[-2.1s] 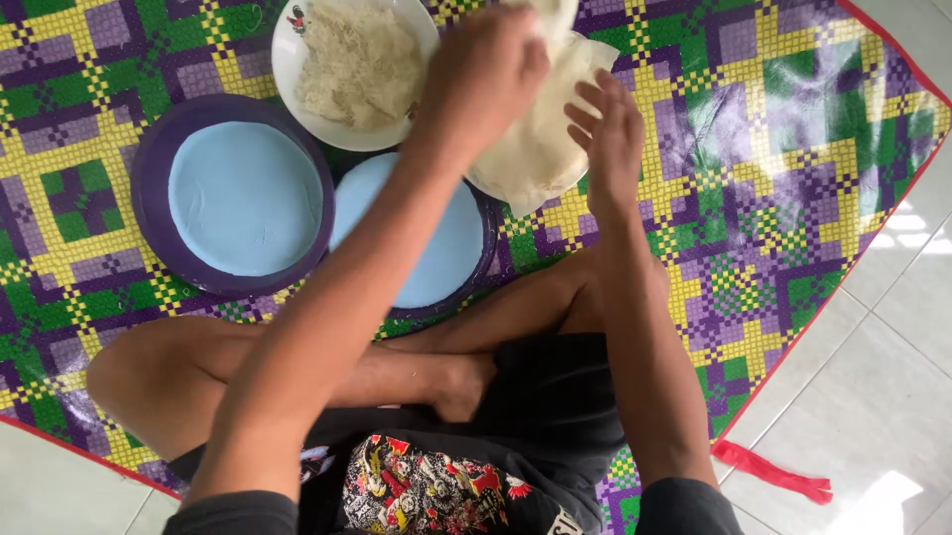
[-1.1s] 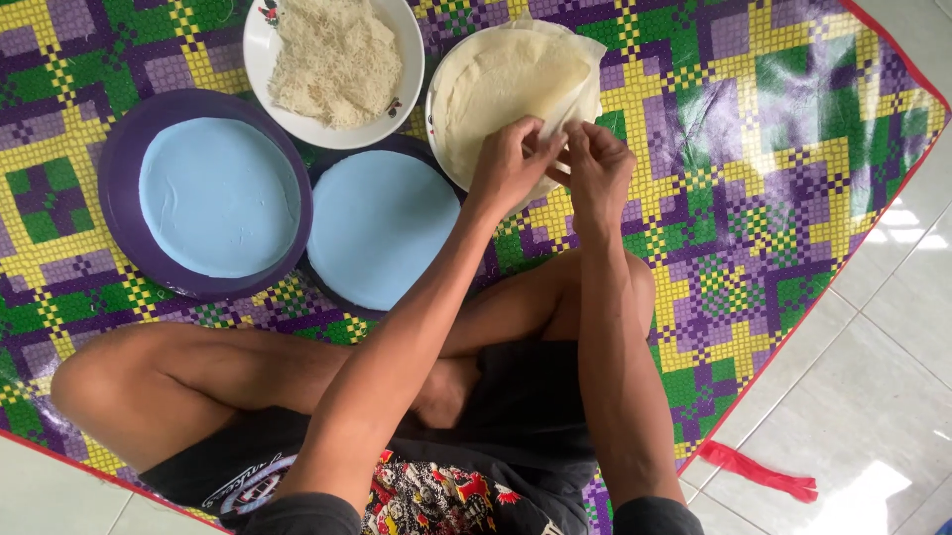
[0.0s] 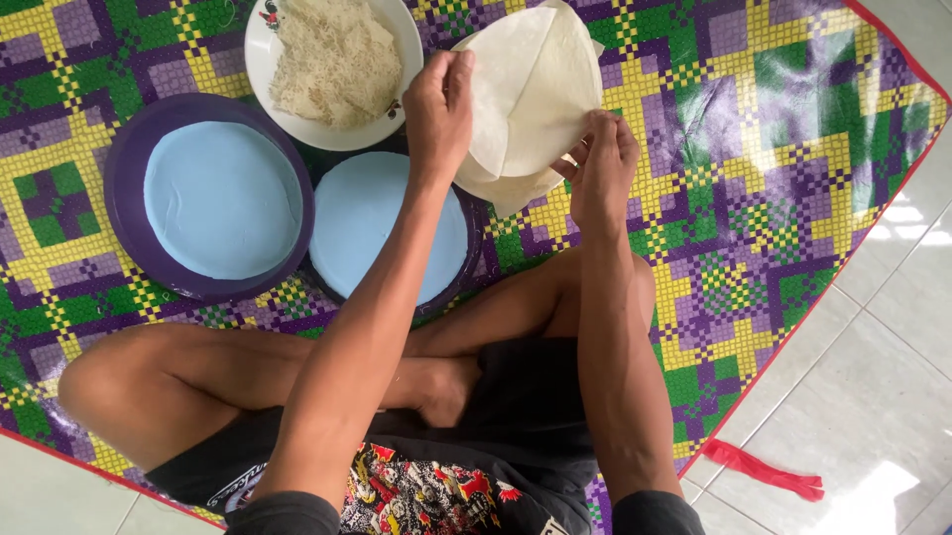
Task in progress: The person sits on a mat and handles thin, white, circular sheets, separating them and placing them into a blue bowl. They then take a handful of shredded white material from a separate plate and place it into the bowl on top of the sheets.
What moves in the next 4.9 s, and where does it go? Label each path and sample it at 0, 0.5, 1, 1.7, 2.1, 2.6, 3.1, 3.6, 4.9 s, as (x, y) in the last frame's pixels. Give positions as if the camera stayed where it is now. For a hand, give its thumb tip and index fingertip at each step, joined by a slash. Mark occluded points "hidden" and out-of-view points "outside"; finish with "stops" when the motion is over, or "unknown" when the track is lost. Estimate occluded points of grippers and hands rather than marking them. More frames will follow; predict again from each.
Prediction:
thin white round wrapper sheet: (498, 92) (508, 127) (502, 129) (457, 120) (418, 127) (290, 139) (279, 158) (297, 203) (389, 238)
cream round wrapper sheet: (556, 98) (538, 108) (535, 122) (530, 117) (551, 128) (575, 107) (514, 104) stops
left hand: (466, 57)/(474, 77) (504, 96)/(494, 123) (485, 119)/(463, 129) (428, 72)/(424, 107) (336, 48)/(352, 77) (236, 35)/(247, 82) (251, 74)/(252, 118) (292, 125)/(290, 155) (363, 277)/(344, 242)
right hand: (595, 114)/(590, 125) (561, 51)/(539, 67) (539, 70)/(544, 108) (570, 68)/(566, 120) (640, 87)/(621, 123) (637, 20)/(615, 51) (556, 131)/(559, 131) (482, 165)/(482, 168) (446, 209)/(439, 190)

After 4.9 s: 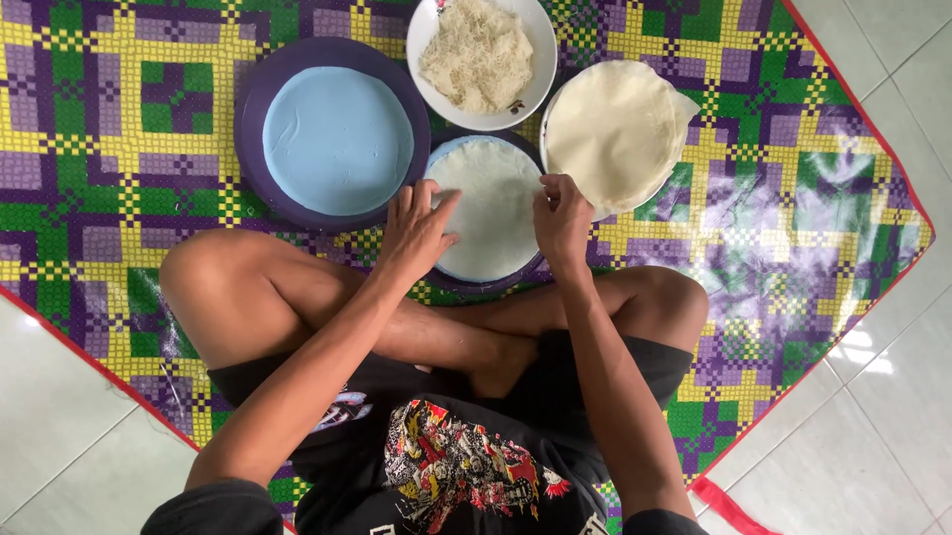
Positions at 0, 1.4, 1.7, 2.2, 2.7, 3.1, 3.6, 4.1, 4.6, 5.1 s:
thin white round wrapper sheet: (486, 210) (505, 209) (504, 228) (465, 205) (479, 210) stops
left hand: (454, 237)/(452, 199) (503, 195)/(491, 148) (524, 205)/(512, 154) (542, 209)/(528, 153) (463, 169)/(445, 139) (460, 165)/(443, 141) (412, 162)/(400, 145) (424, 179)/(410, 155) (428, 210)/(427, 224) (428, 217)/(432, 213)
right hand: (543, 197)/(542, 180) (574, 221)/(575, 185) (582, 220)/(585, 186) (581, 219)/(581, 189) (508, 215)/(513, 181) (474, 214)/(484, 174) (454, 201)/(460, 158) (454, 207)/(455, 162) (589, 223)/(581, 222) (620, 215)/(599, 225)

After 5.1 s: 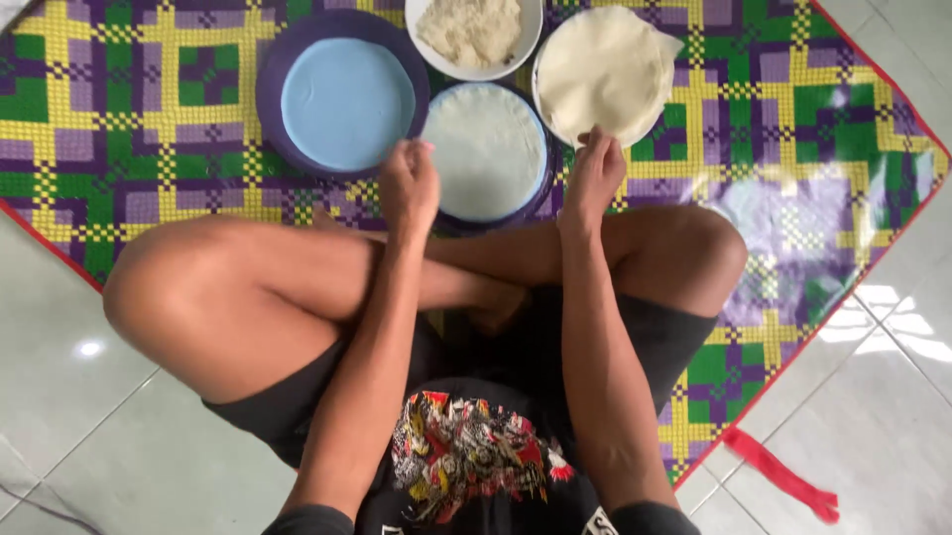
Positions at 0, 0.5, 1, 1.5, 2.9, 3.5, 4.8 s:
left hand: (422, 145)/(427, 149) (451, 158)/(450, 128) (458, 173)/(445, 139) (513, 147)/(490, 102) (422, 124)/(418, 103) (448, 133)/(444, 93) (425, 137)/(409, 106)
right hand: (601, 125)/(583, 141) (505, 125)/(498, 101) (466, 138)/(470, 97) (589, 122)/(603, 90) (546, 139)/(543, 126) (464, 145)/(468, 105) (462, 141)/(465, 104)

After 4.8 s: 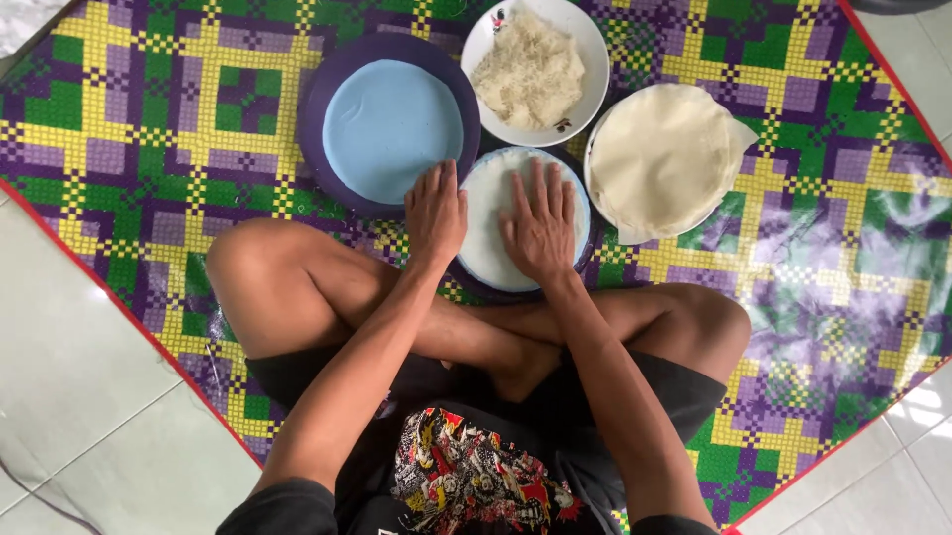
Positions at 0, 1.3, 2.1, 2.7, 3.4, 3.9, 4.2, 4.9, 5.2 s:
left hand: (464, 194)/(452, 160) (528, 212)/(522, 171) (519, 205)/(511, 165) (464, 227)/(444, 221) (485, 176)/(476, 187) (505, 86)/(516, 37) (517, 72)/(515, 7) (531, 62)/(518, 69) (513, 93)/(525, 59)
right hand: (503, 210)/(512, 172) (568, 197)/(596, 159) (539, 208)/(546, 171) (591, 229)/(591, 207) (559, 182)/(556, 167) (534, 104)/(544, 65) (550, 86)/(557, 28) (550, 90)/(553, 42) (540, 97)/(545, 70)

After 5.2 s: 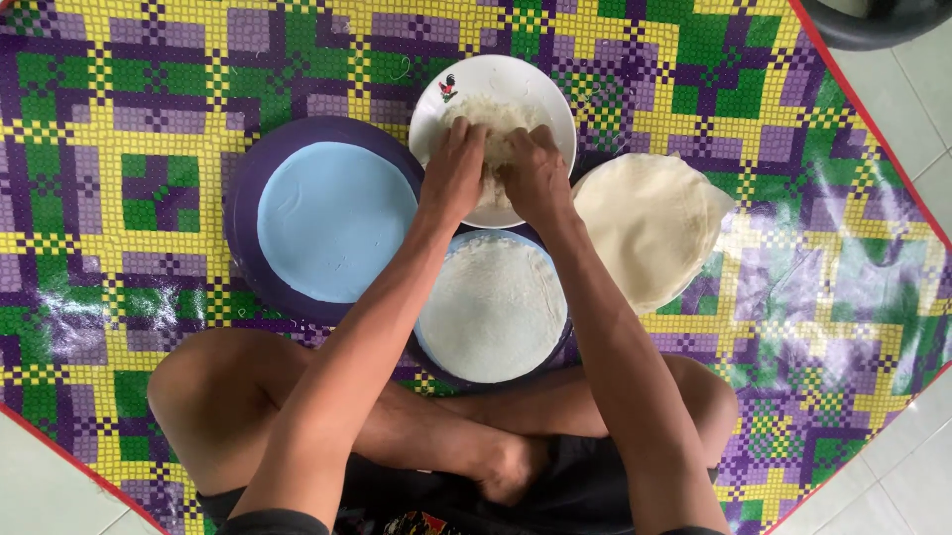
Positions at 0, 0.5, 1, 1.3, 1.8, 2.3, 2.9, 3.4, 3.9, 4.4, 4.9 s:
left hand: (473, 167)/(483, 133) (484, 176)/(484, 139) (488, 200)/(475, 133) (480, 166)/(486, 124) (477, 145)/(478, 119) (485, 148)/(461, 99) (458, 162)/(461, 124) (484, 145)/(484, 128) (455, 143)/(448, 92) (460, 160)/(461, 122) (469, 176)/(474, 165)
right hand: (503, 168)/(506, 139) (493, 183)/(496, 133) (503, 186)/(509, 121) (509, 163)/(512, 123) (527, 156)/(528, 136) (518, 152)/(508, 134) (511, 148)/(485, 125) (531, 147)/(520, 131) (532, 145)/(538, 104) (532, 153)/(521, 138) (499, 167)/(502, 164)

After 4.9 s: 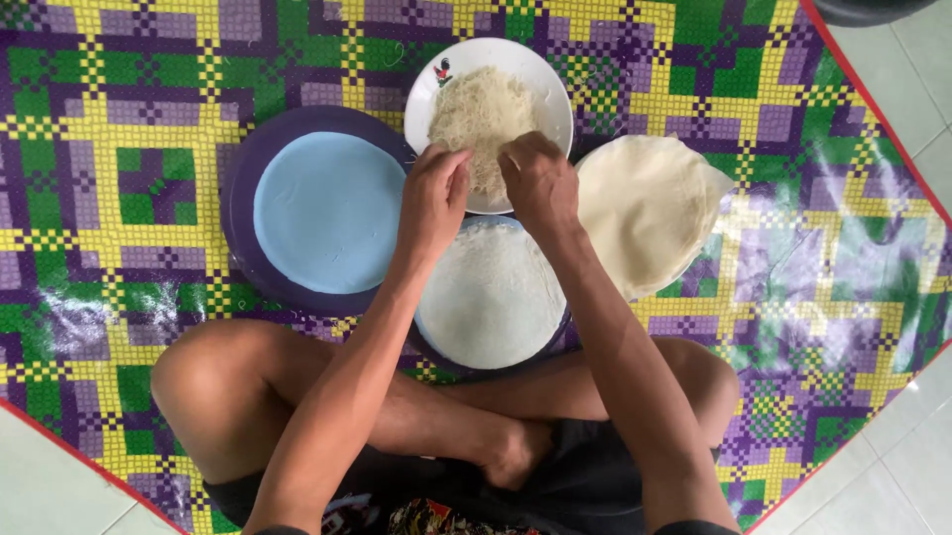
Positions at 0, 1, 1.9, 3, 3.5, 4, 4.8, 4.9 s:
left hand: (468, 165)/(472, 153) (462, 172)/(469, 173) (471, 348)/(477, 331) (484, 337)/(479, 336) (480, 330)/(485, 321) (462, 193)/(471, 184) (474, 212)/(481, 184) (463, 243)/(475, 221)
right hand: (498, 156)/(500, 152) (513, 146)/(517, 149) (497, 345)/(488, 340) (512, 341)/(495, 329) (514, 330)/(506, 320) (502, 196)/(511, 189) (532, 210)/(533, 216) (528, 255)/(527, 261)

